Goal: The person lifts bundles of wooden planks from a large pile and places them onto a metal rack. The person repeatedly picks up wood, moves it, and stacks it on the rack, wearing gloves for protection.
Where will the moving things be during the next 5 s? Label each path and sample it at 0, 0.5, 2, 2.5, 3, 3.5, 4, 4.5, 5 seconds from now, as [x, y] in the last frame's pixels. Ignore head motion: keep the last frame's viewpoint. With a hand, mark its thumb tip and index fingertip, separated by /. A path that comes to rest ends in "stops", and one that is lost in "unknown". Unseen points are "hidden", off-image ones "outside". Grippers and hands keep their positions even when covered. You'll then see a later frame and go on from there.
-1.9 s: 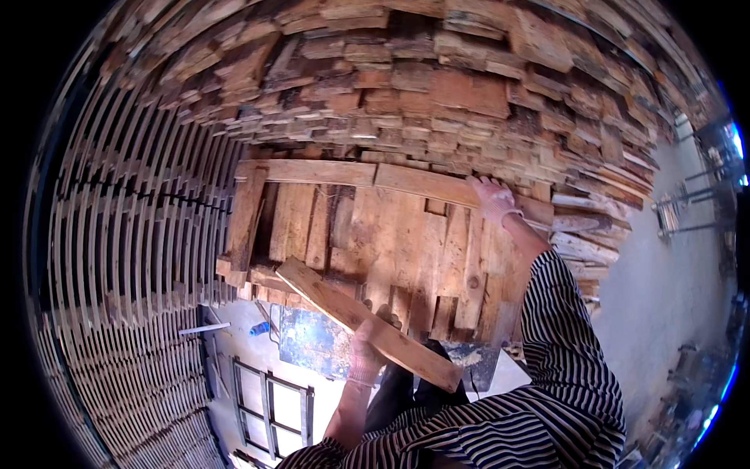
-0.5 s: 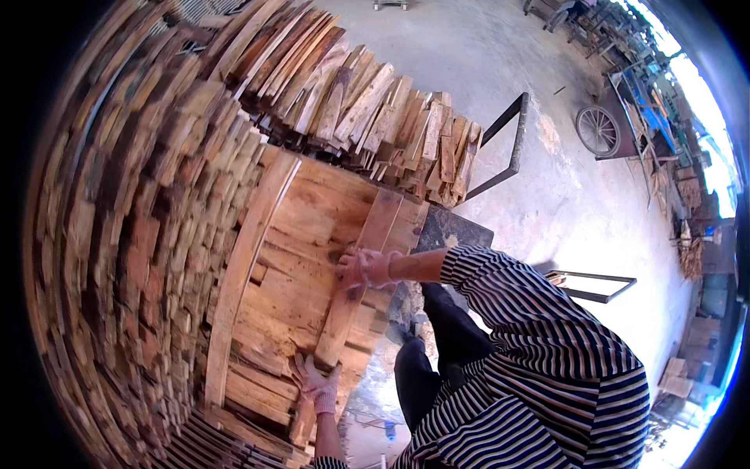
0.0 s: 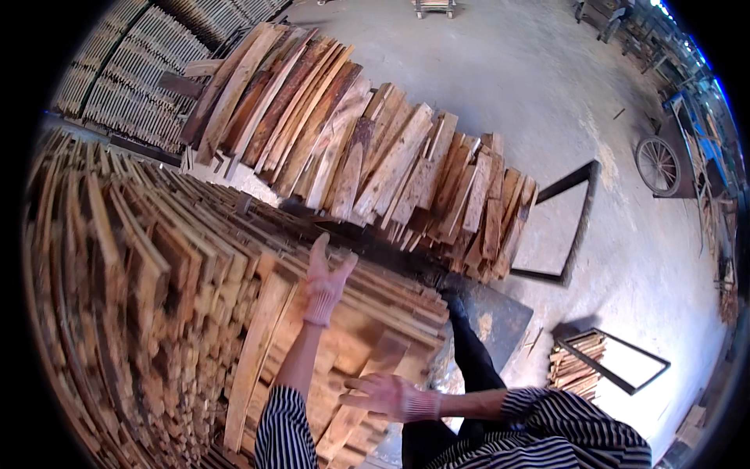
plank with dark bark patch: [349, 170] [357, 163] [460, 191] [499, 231] [450, 345] [335, 386] [357, 403] [365, 388] [384, 356]
light knotty plank: [394, 161] [394, 161] [445, 191] [476, 241] [390, 320] [348, 433] outside outside [324, 444]
left hand: [355, 260]/[325, 237] [349, 208]/[323, 206] [449, 229]/[436, 221] [450, 244]/[450, 248] [375, 330]/[381, 313] [319, 442]/[331, 420] outside/[324, 464] outside [287, 461]/[303, 432]
right hand: [368, 409]/[342, 396] [408, 218]/[424, 199] [456, 222]/[448, 220] [494, 273]/[481, 275] [464, 399]/[458, 348] [382, 436]/[363, 387] [389, 414]/[340, 402] [385, 394]/[340, 395] outside/[285, 442]

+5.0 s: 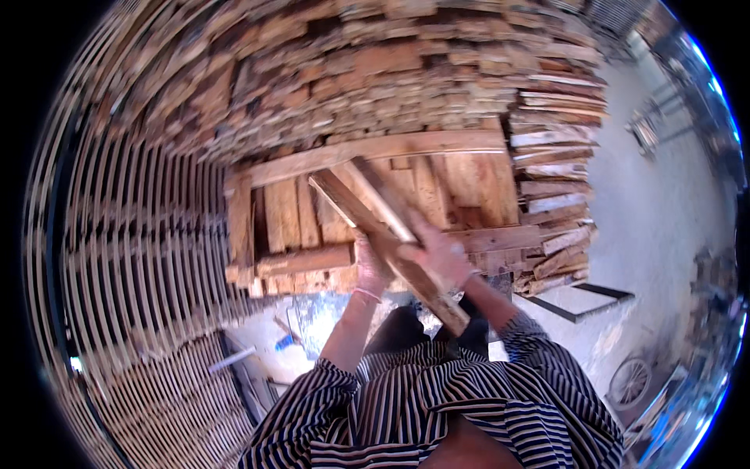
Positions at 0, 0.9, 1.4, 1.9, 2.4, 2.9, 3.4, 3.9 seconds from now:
plank with dark bark patch: [480, 240] [480, 240] [454, 248] [473, 236] stops
light knotty plank: [387, 249] [431, 207] stops
narrow brown plank: [393, 213] [383, 256] [314, 264] [320, 256] [334, 259] stops
left hand: [352, 228]/[384, 224] [395, 238]/[382, 221] [357, 278]/[331, 253] [357, 261]/[339, 235] [327, 277]/[322, 248] [334, 283]/[323, 245] [402, 314]/[385, 293] [392, 339]/[378, 331]
right hand: [401, 252]/[413, 208] [493, 223]/[511, 208] [519, 220]/[510, 228] [536, 233]/[541, 224] [495, 365]/[504, 370] [443, 394]/[445, 394] [503, 371]/[501, 371] [575, 316]/[582, 318]

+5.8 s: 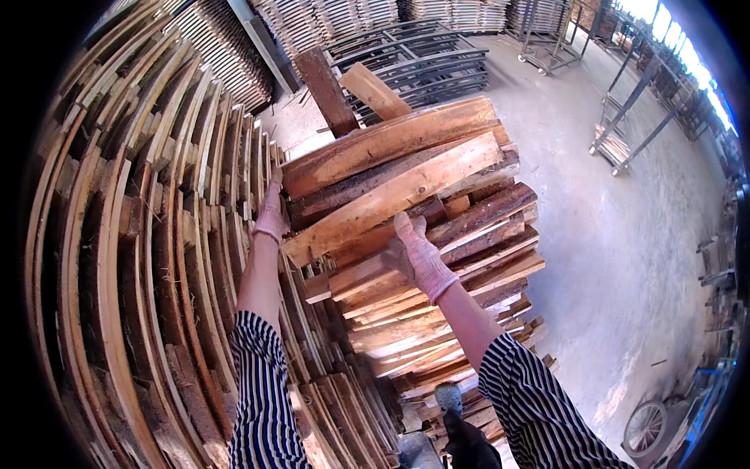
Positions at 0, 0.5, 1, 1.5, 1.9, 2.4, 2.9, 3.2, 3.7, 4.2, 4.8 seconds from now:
bundle of wide pale planks: [393, 176] [455, 221] [451, 276] [454, 347] [453, 392] [252, 455] [265, 456] [213, 445] [243, 453] [209, 440] [209, 440]
bundle of reddish-brown planks: hidden hidden hidden hidden hidden hidden hidden hidden hidden [372, 359] [436, 228]
left hand: [272, 169]/[289, 177] [400, 335]/[396, 310] [413, 264]/[405, 237] [426, 356]/[432, 345] [418, 466]/[409, 424] outside outside outside [219, 462]/[222, 452] outside/[248, 457] [397, 240]/[373, 197]
right hand: [399, 210]/[409, 221] [490, 261]/[461, 253] [478, 303]/[465, 291] [490, 376]/[482, 362] [468, 441]/[461, 423] outside outside/[269, 463] outside/[219, 466] outside/[227, 455] outside/[306, 454] [406, 383]/[421, 358]

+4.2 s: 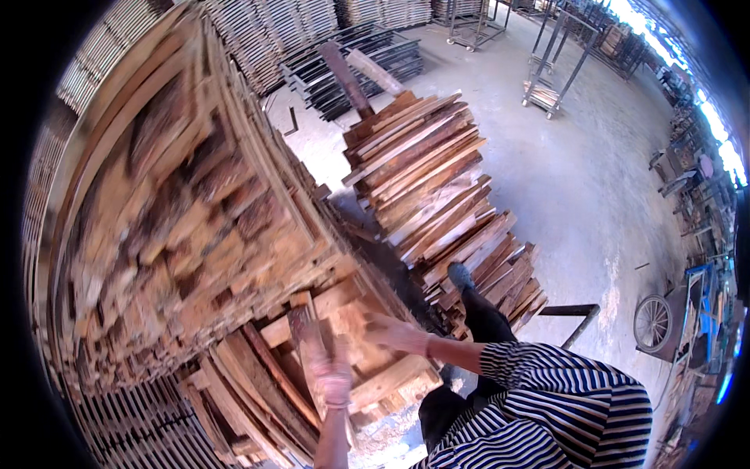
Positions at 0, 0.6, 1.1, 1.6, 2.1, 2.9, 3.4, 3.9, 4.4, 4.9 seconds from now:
bundle of reddish-brown planks: [404, 131] [404, 122] [414, 136] [423, 178] [446, 221] [296, 338] [315, 398] [303, 383] stops
bundle of mixed-length planks: hidden hidden hidden hidden hidden hidden hidden [392, 117] [400, 122] [408, 108]
left hand: [346, 338]/[314, 322] [382, 144]/[359, 129] [398, 160]/[377, 158] [412, 195]/[401, 199] [451, 273]/[420, 245] [287, 376]/[320, 368] [312, 428]/[320, 421] [389, 272]/[355, 256] [371, 145]/[349, 129] [380, 142]/[361, 134]
right hand: [368, 343]/[362, 319] [418, 217]/[420, 214] [419, 146]/[415, 155] [437, 200]/[436, 200] [465, 266]/[454, 264] [334, 377]/[313, 342] [327, 427]/[321, 391] [374, 311]/[372, 293] [455, 208]/[456, 200] [420, 140]/[423, 146]

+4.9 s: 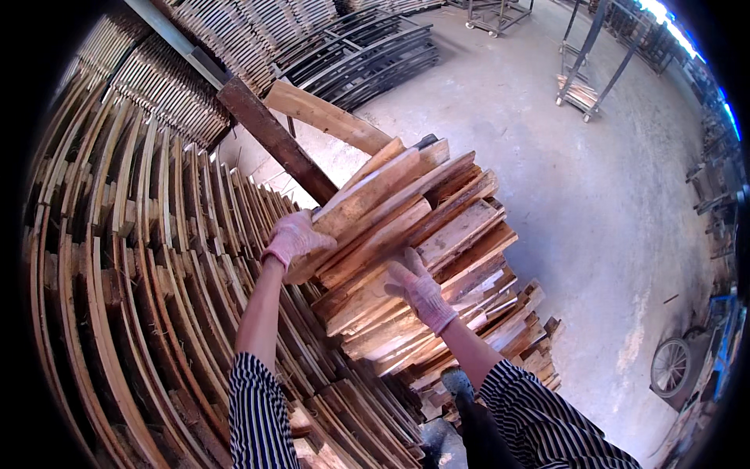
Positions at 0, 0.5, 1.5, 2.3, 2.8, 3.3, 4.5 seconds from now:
bundle of mixed-length planks: [369, 205] [435, 272] [428, 303] outside outside outside outside
left hand: [336, 246]/[312, 224] [421, 366]/[395, 331] [400, 339]/[368, 303] outside/[383, 463] outside outside outside
right hand: [393, 263]/[408, 246] [409, 335]/[427, 306] [422, 332]/[407, 329] outside/[417, 461] outside outside outside

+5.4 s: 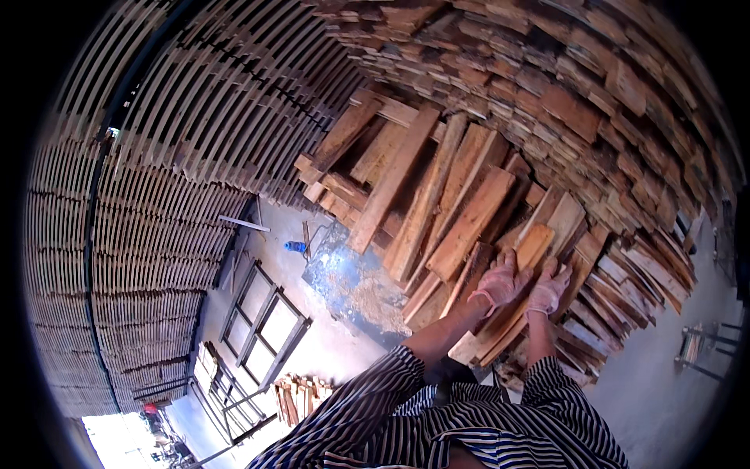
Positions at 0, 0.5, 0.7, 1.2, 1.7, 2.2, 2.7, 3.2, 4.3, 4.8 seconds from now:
bundle of mixed-length planks: [527, 270] [532, 280] [535, 282] [536, 284] [521, 268] stops
short brown board: [342, 136] [342, 136] [342, 136] [353, 127] [356, 152] [352, 137] [352, 137] [352, 137] hidden hidden
long smooth pinkish plank: [394, 179] [394, 179] [405, 171] [391, 153] [391, 153] [388, 168] [407, 177] [427, 183] [336, 135] [338, 129]
left hand: [532, 271]/[507, 249] [458, 208]/[452, 188] [393, 183]/[379, 169] [358, 149]/[342, 132] [352, 172]/[348, 161] [396, 171]/[401, 165] [425, 195]/[417, 187] [449, 194]/[438, 193] [358, 137]/[346, 131] [356, 138]/[347, 120]
right hand: [553, 260]/[572, 265] [560, 265]/[578, 272] [563, 268]/[582, 275] [571, 270]/[586, 271] [363, 186]/[390, 184] [411, 206]/[463, 195] [495, 254]/[528, 257] [495, 247]/[529, 242] [505, 251]/[537, 253] [506, 254]/[536, 249]

